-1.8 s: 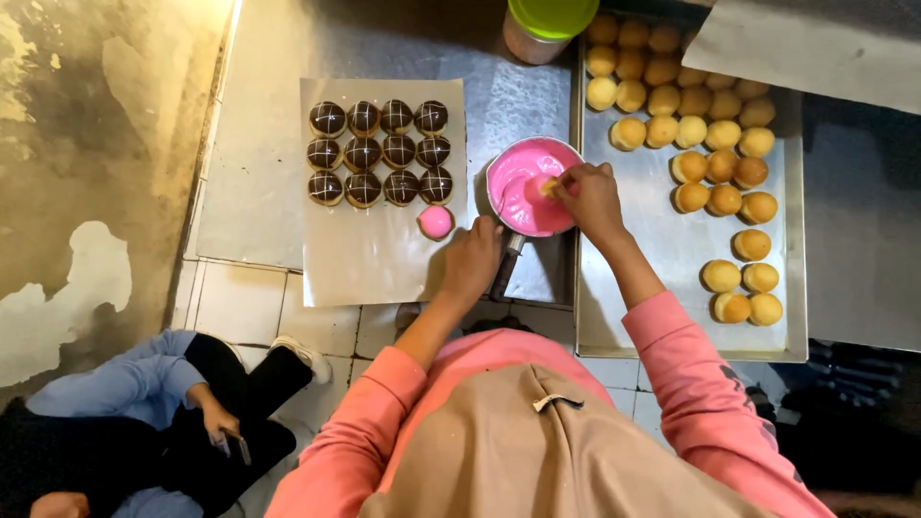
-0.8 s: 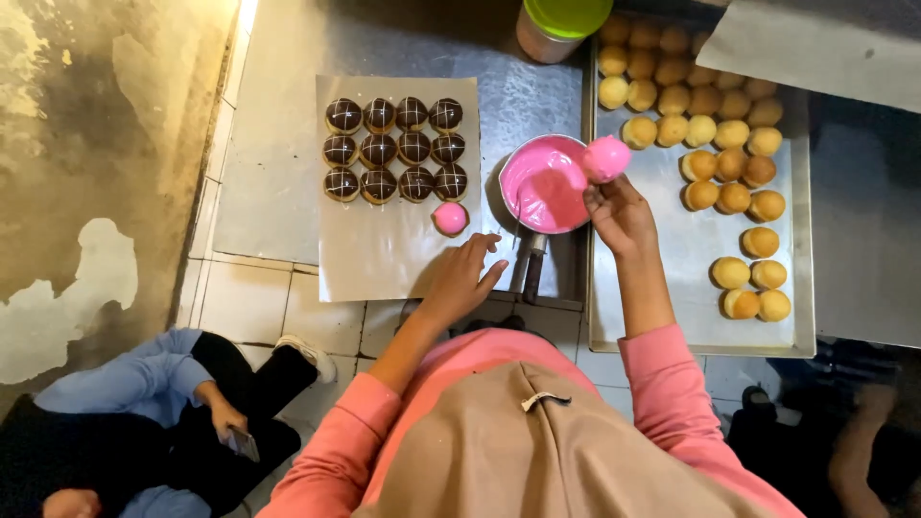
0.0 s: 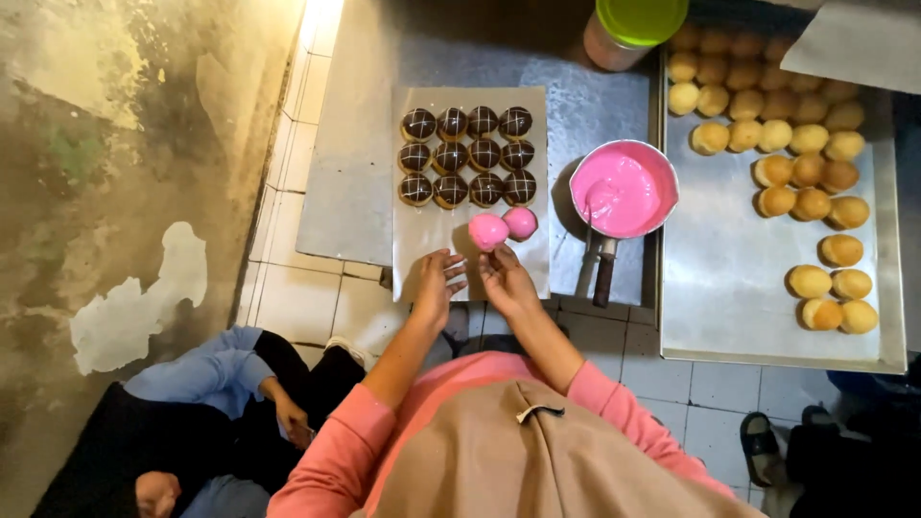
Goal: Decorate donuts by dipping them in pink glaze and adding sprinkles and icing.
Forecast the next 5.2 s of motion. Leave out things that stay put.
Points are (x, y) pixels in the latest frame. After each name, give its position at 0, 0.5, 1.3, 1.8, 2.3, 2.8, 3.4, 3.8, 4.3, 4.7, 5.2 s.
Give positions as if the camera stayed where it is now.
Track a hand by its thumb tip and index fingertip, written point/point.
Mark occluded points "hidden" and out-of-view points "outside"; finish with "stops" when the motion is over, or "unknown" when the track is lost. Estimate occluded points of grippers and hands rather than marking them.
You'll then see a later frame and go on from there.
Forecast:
small round donut: (809, 282) (809, 282) (809, 282) (777, 242) (756, 276) (587, 180) (638, 175) (641, 195) (573, 232) (458, 247) (425, 251)
left hand: (441, 255)/(448, 251) (459, 231)/(466, 231) (442, 240)/(441, 233) (510, 230)/(514, 214) (490, 220)/(495, 204) (417, 250)/(417, 234) (426, 256)/(431, 241) (545, 245)/(553, 235) (534, 241)/(538, 232) (436, 256)/(438, 247) (397, 264)/(394, 256)
right hand: (501, 248)/(500, 243) (497, 228)/(493, 225) (729, 231)/(729, 224) (754, 259)/(787, 246) (732, 282)/(758, 283) (577, 200)/(588, 173) (644, 181)/(640, 167) (640, 207)/(629, 192) (572, 239)/(568, 222) (532, 251)/(522, 238) (675, 192)/(669, 185)

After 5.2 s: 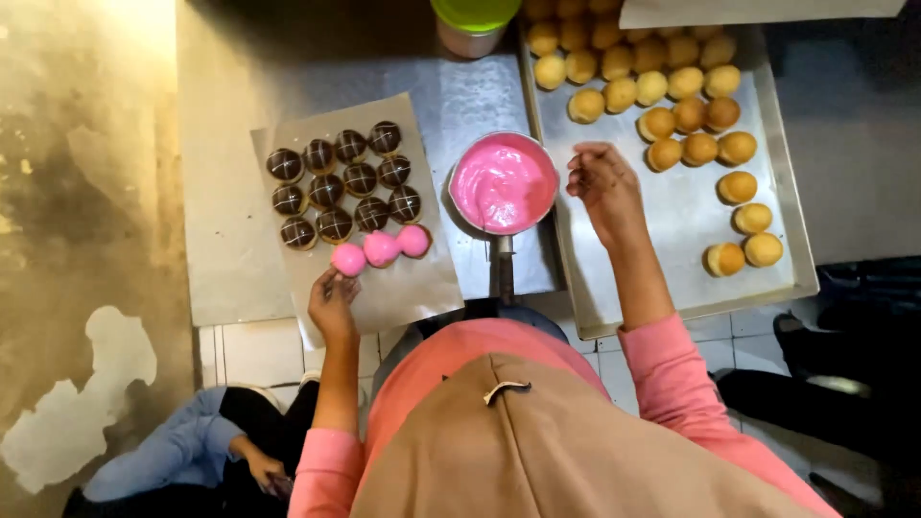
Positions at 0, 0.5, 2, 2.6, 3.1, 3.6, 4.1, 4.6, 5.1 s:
small round donut: (347, 259) (364, 238) stops
small round donut: (663, 154) (658, 182) (504, 175) (560, 154) (469, 205) (347, 241) (327, 246) stops
small round donut: (724, 259) (724, 259) (724, 259) (724, 259) (724, 259) (724, 259) (724, 259) (734, 225) (685, 217)
left hand: (339, 276)/(336, 268) (328, 282)/(314, 274) (291, 284)/(279, 277) (367, 232)/(367, 220) (454, 228)/(461, 216) (363, 256)/(367, 247) (316, 260)/(311, 261) (269, 279)/(249, 278) (250, 281)/(229, 277)
right hand: (588, 159)/(581, 153) (651, 184)/(671, 171) (519, 188)/(521, 164) (586, 165)/(572, 152) (500, 214)/(492, 198) (411, 252)/(401, 233) (563, 203)/(559, 195) (740, 221)/(756, 218) (652, 232)/(681, 215)

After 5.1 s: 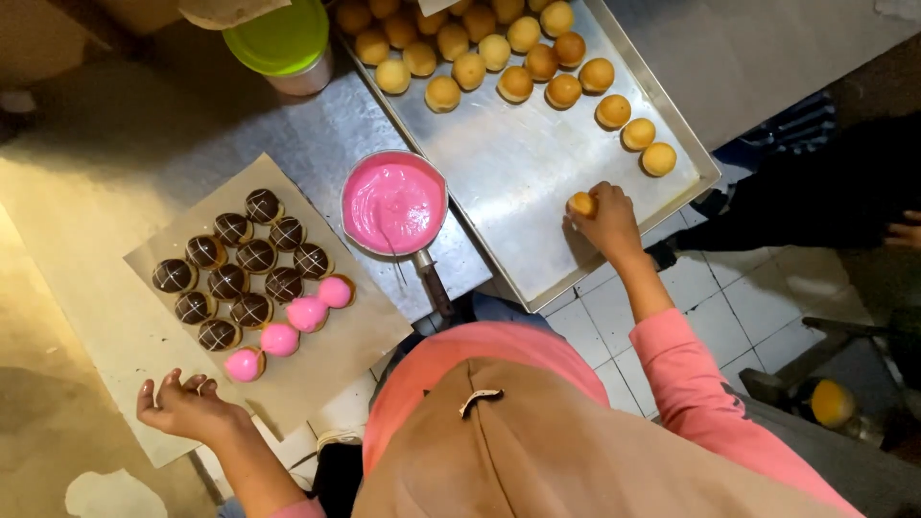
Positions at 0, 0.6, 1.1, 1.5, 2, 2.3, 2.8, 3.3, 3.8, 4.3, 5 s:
small round donut: (583, 206) (474, 185) (372, 225) (371, 224) (417, 183) (380, 211) (280, 317) (272, 301) (324, 351) stops
small round donut: (658, 158) (658, 158) (658, 158) (658, 158) (658, 158) (658, 158) (658, 158) (658, 158) (658, 158) (694, 169) (452, 209)
left hand: (170, 383)/(147, 384) (166, 405)/(146, 411) (153, 440)/(134, 446) (147, 439)/(130, 443) (144, 408)/(132, 408) (184, 377)/(173, 373) (264, 347)/(280, 333) (249, 335)/(263, 325) (231, 400)/(227, 395) (250, 331)/(215, 340) (189, 443)/(164, 450)
right hand: (570, 217)/(594, 193) (526, 164)/(505, 156) (423, 216)/(420, 192) (417, 214)/(419, 193) (456, 180)/(444, 169) (425, 204)/(418, 194) (323, 307)/(318, 301) (326, 304)/(326, 303) (639, 137)/(636, 135) (663, 188)/(682, 171) (483, 191)/(480, 168)

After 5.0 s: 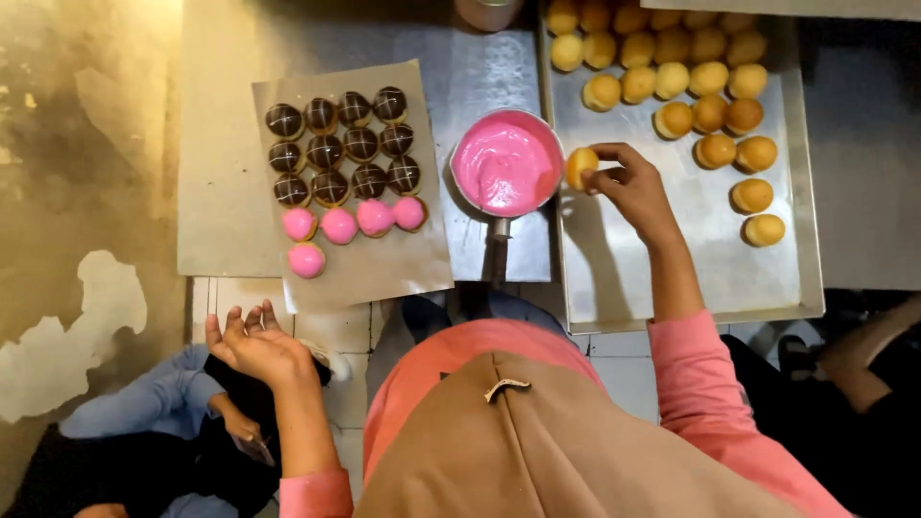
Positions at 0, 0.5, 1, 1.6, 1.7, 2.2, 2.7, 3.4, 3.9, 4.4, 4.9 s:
small round donut: (581, 168) (486, 184) (564, 175) (532, 215) (490, 240) (413, 268) (392, 259) (388, 272) stops
small round donut: (763, 230) (763, 230) (763, 230) (763, 230) (763, 230) (763, 230) (763, 230) (763, 230) (781, 227) (740, 220) (568, 180)
left hand: (233, 320)/(209, 318) (192, 358)/(178, 351) (205, 309)/(196, 300) (230, 294)/(228, 286) (234, 294)/(236, 287) (364, 313)/(369, 303) (353, 313)/(360, 302) (332, 305)/(350, 300) (307, 331)/(317, 320) (308, 349)/(315, 339) (295, 388)/(304, 382)
right hand: (588, 176)/(592, 153) (523, 179)/(533, 160) (598, 173)/(597, 159) (549, 226)/(553, 203) (513, 250)/(512, 227) (431, 270)/(434, 257) (407, 277)/(411, 261) (736, 182)/(750, 166) (767, 236)/(799, 222) (727, 225)/(756, 222) (587, 189)/(591, 163)

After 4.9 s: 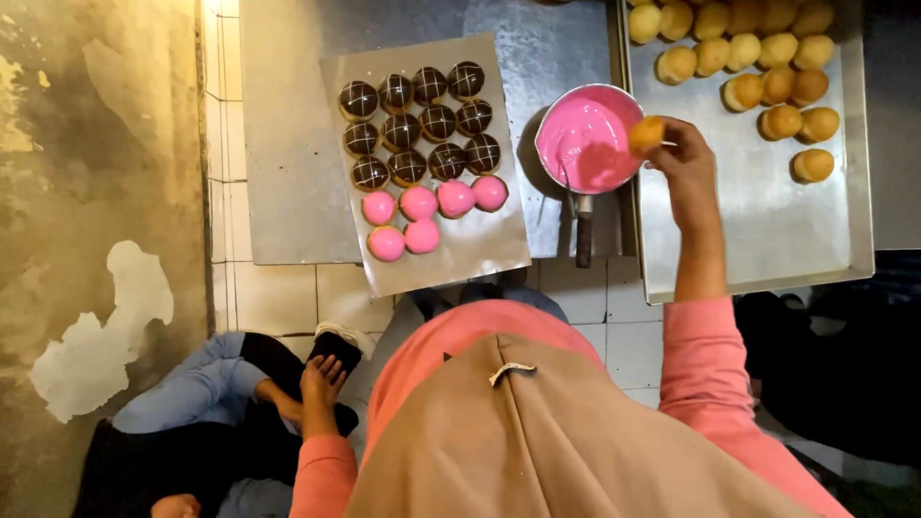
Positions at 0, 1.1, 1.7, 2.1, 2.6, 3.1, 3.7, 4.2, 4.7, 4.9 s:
small round donut: (646, 135) (565, 124) (521, 159) (458, 225) (458, 208) (418, 234) stops
small round donut: (780, 122) (780, 122) (780, 122) (780, 122) (780, 122) (780, 122) (724, 163) (692, 166) (558, 150) (548, 162)
left hand: (314, 357)/(322, 352) (310, 365)/(317, 362) (317, 361)/(324, 356) (316, 335)/(324, 332) (327, 330)/(335, 329) (334, 330)/(343, 328) (341, 329)/(348, 327) (338, 324)/(342, 322) (331, 337)/(336, 337) (324, 340)/(331, 339)
right hand: (653, 150)/(658, 123) (619, 127)/(607, 120) (568, 166)/(553, 154) (482, 229)/(482, 221) (477, 226)/(475, 221) (502, 249)/(491, 241) (721, 162)/(748, 156) (673, 180)/(700, 162) (562, 167)/(573, 133) (552, 175)/(553, 148)

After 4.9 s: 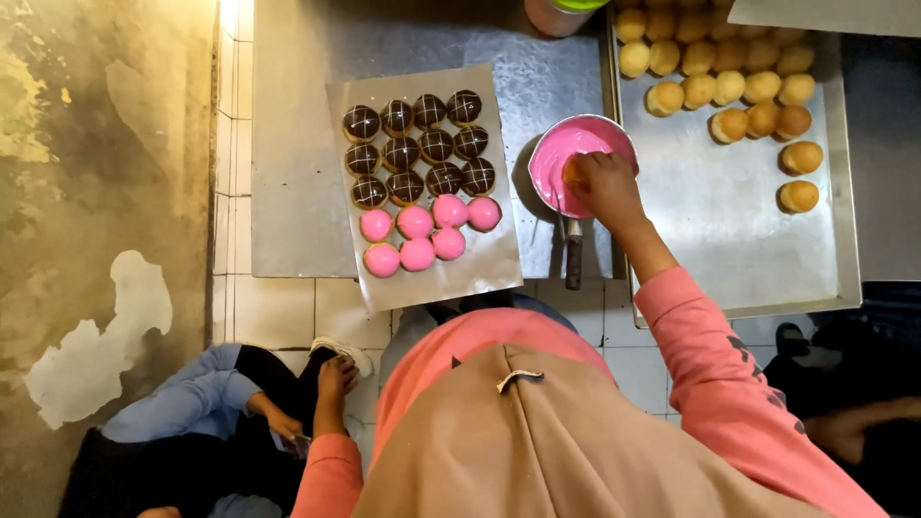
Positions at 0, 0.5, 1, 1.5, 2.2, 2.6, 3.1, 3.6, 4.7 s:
small round donut: (577, 173) (621, 145) (666, 120) (607, 142) (623, 104) (663, 93) (892, 92) (892, 92) hidden
sheet of parchment paper: (424, 186) (424, 186) (424, 186) (424, 186) (476, 107) (468, 103) (436, 130) (420, 165) (420, 165)
plastic jar with green lid: (560, 11) (560, 11) (560, 11) (560, 11) (560, 11) (560, 11) (560, 11) outside outside
left hand: (340, 354)/(347, 354) (241, 347)/(222, 340) (308, 57)/(308, 35) outside (410, 5)/outside outside (363, 14)/(356, 13) outside (610, 33)/(570, 1)
right hand: (573, 184)/(574, 158) (632, 150)/(625, 135) (633, 156)/(629, 138) (548, 192)/(544, 181) (540, 182)/(542, 178) (540, 177)/(537, 170) (587, 215)/(579, 204) (680, 260)/(704, 239) (773, 291)/(782, 285)

